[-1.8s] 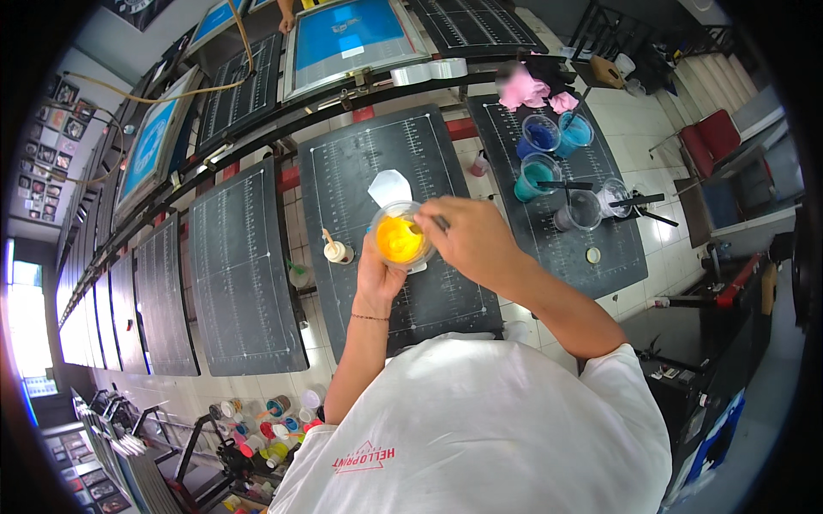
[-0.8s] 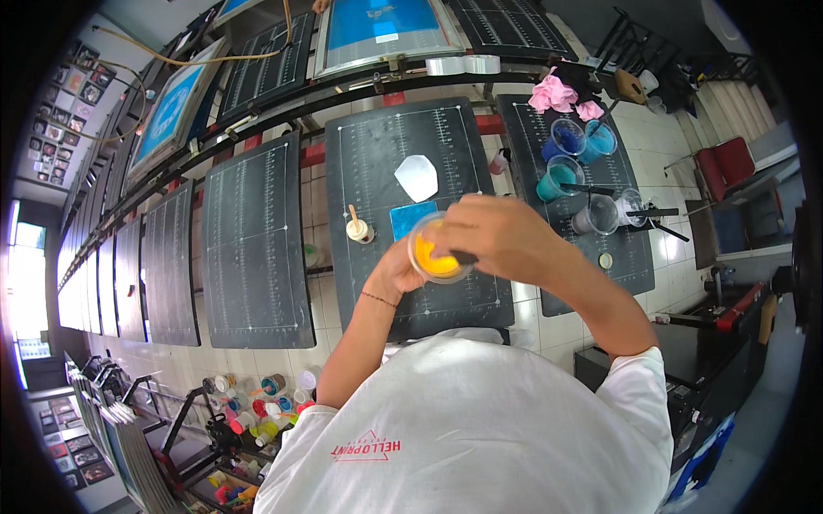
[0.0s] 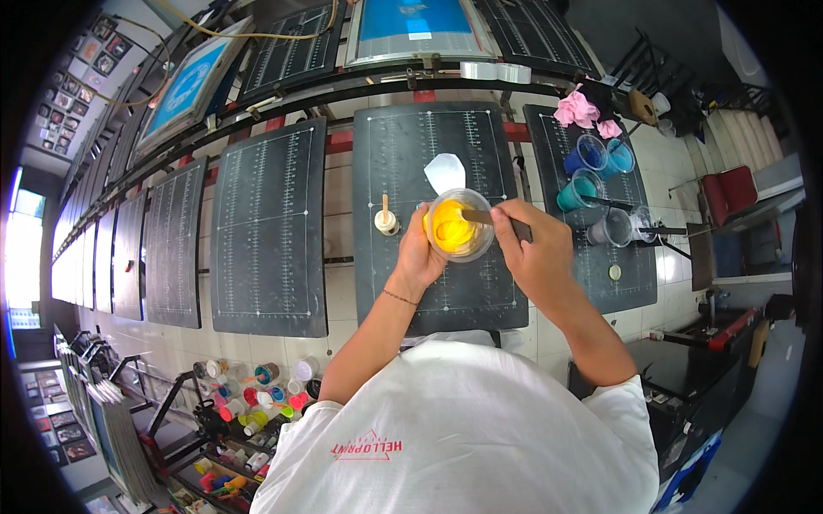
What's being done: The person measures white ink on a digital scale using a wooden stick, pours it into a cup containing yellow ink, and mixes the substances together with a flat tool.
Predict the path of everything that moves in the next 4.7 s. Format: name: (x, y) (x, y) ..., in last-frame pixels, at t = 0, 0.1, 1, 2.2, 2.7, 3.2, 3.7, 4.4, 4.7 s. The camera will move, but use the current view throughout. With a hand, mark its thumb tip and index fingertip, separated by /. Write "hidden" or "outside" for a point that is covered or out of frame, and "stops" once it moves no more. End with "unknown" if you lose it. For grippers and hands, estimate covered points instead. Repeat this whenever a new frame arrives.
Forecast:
clear plastic cup of yellow ink: (455, 225) (455, 227) (389, 205) (392, 208) stops
flat metal mixing spatula: (495, 221) (487, 250) (432, 227) (430, 233) (433, 226) (436, 217) (441, 212) (444, 220) (435, 226)
left hand: (425, 202)/(449, 205) (419, 200)/(442, 202) (336, 183)/(360, 179) (342, 182)/(363, 180) (345, 182)/(366, 181) (345, 182)/(367, 182) (350, 180)/(372, 181) (351, 192)/(372, 190) (352, 189)/(374, 189)
right hand: (486, 225)/(493, 223) (482, 233)/(489, 233) (441, 217)/(443, 228) (436, 217)/(440, 227) (432, 226)/(436, 233) (437, 213)/(441, 220) (440, 215)/(444, 220) (445, 216)/(447, 224) (441, 218)/(446, 227)

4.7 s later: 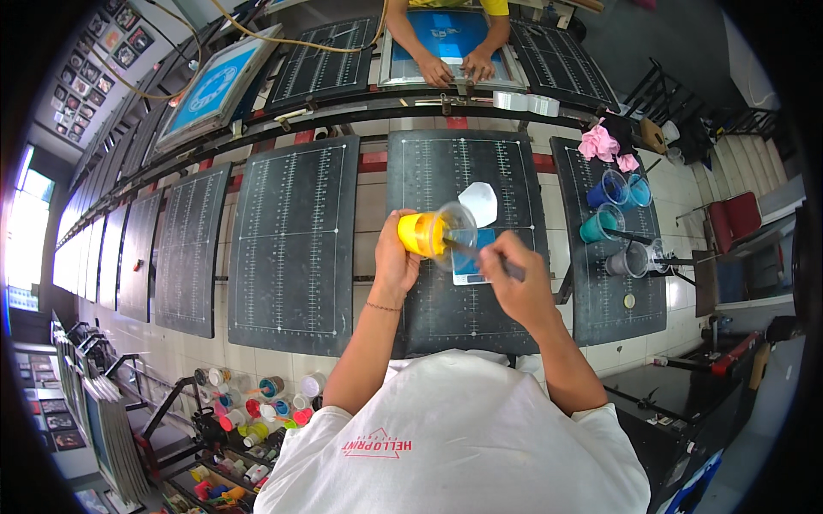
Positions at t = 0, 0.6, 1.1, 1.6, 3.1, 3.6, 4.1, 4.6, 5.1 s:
clear plastic cup of yellow ink: (437, 235) (437, 239) (439, 240) (439, 238) (453, 242) (454, 244) (452, 246) (454, 249) (459, 244)
flat metal mixing spatula: (481, 256) (482, 254) (480, 265) (496, 248) (502, 253) (494, 254) (493, 273) (510, 254) (500, 259)
left hand: (393, 212)/(414, 213) (395, 212)/(416, 214) (395, 210)/(417, 212) (398, 212)/(419, 213) (417, 219)/(436, 221) stops
right hand: (489, 249)/(491, 257) (491, 246)/(492, 255) (487, 255)/(491, 259) (492, 249)/(493, 259) (503, 247)/(507, 257) (496, 248)/(503, 257) (490, 262)/(496, 267) (492, 257)/(495, 262) (504, 248)/(508, 256)

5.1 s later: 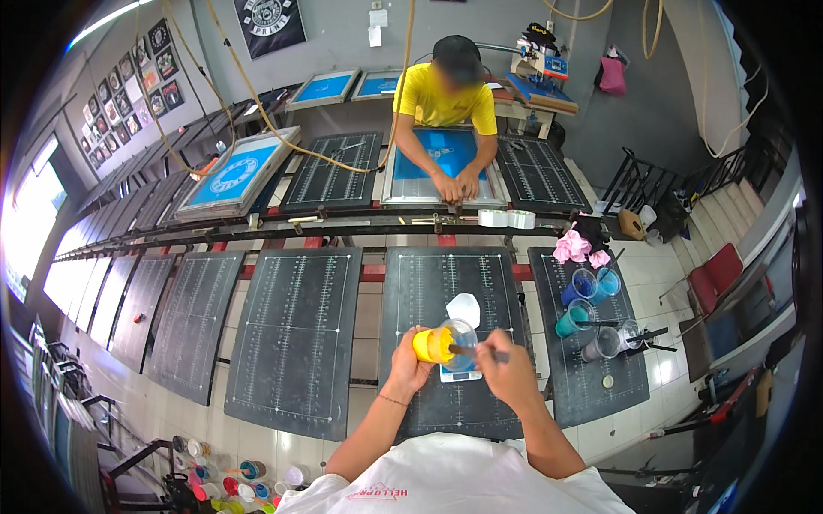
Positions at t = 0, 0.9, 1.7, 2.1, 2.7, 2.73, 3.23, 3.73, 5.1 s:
clear plastic cup of yellow ink: (445, 346) (447, 347) (446, 341) (446, 341) (441, 341) (443, 342) (443, 344) (443, 342) (435, 329)
left hand: (410, 326)/(427, 328) (412, 327)/(432, 329) (413, 321)/(432, 324) (414, 319)/(434, 323) (411, 318)/(430, 323) (412, 318)/(431, 323) (414, 319)/(433, 323) (413, 319)/(432, 321) (400, 303)/(425, 303)
right hand: (482, 344)/(486, 351) (480, 346)/(485, 353) (488, 337)/(492, 344) (491, 337)/(493, 346) (477, 350)/(483, 357) (475, 353)/(482, 359) (489, 340)/(492, 347) (482, 346)/(487, 350) (465, 378)/(461, 360)

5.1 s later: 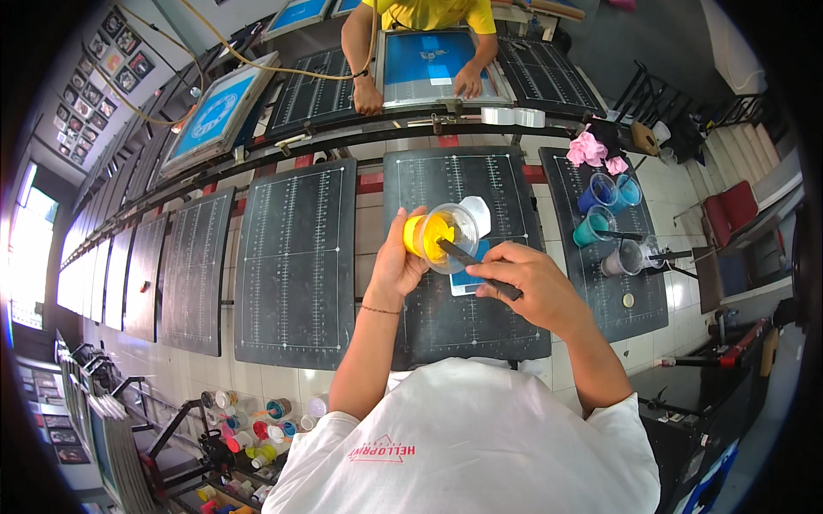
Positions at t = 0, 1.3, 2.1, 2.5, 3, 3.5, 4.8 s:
clear plastic cup of yellow ink: (441, 238) (453, 252) stops
flat metal mixing spatula: (478, 267) (502, 277) (512, 262) (498, 261) (501, 259) (510, 262) (493, 282)
left hand: (399, 211)/(427, 209) (413, 222)/(440, 221) (407, 222)/(434, 219) (404, 222)/(429, 217) (405, 221)/(430, 217) stops
right hand: (478, 295)/(472, 273) (498, 294)/(488, 275) (513, 254)/(509, 256) (503, 268)/(504, 266) (502, 262)/(502, 267) (518, 252)/(513, 261) (497, 308)/(491, 286)

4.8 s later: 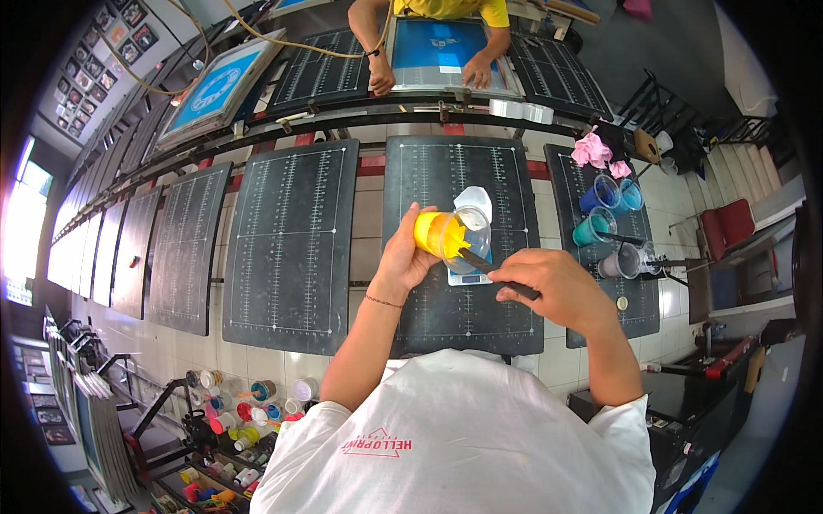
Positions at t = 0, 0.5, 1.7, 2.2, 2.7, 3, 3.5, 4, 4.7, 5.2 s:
clear plastic cup of yellow ink: (451, 238) (454, 241) (481, 256) (489, 235) (484, 236) (489, 236) (483, 239) (484, 245) (482, 246) (485, 252)
flat metal mixing spatula: (496, 274) (504, 252) (519, 287) (537, 275) (540, 245) (539, 268) (535, 275) (538, 274) (536, 269) (545, 265)
left hand: (410, 205)/(436, 209) (411, 206)/(438, 211) (449, 220)/(478, 234) (449, 203)/(474, 202) (455, 211)/(487, 214) (456, 213)/(483, 218) (448, 215)/(480, 217) (451, 214)/(482, 217) (448, 217)/(478, 222) (457, 220)/(486, 223)
right hand: (499, 301)/(494, 278) (507, 269)/(506, 248) (524, 289)/(522, 279) (537, 274)/(545, 277) (536, 252)/(544, 249) (534, 255)/(540, 252) (533, 260)/(539, 258) (539, 260)/(544, 257) (534, 260)/(537, 258) (541, 266)/(545, 263)

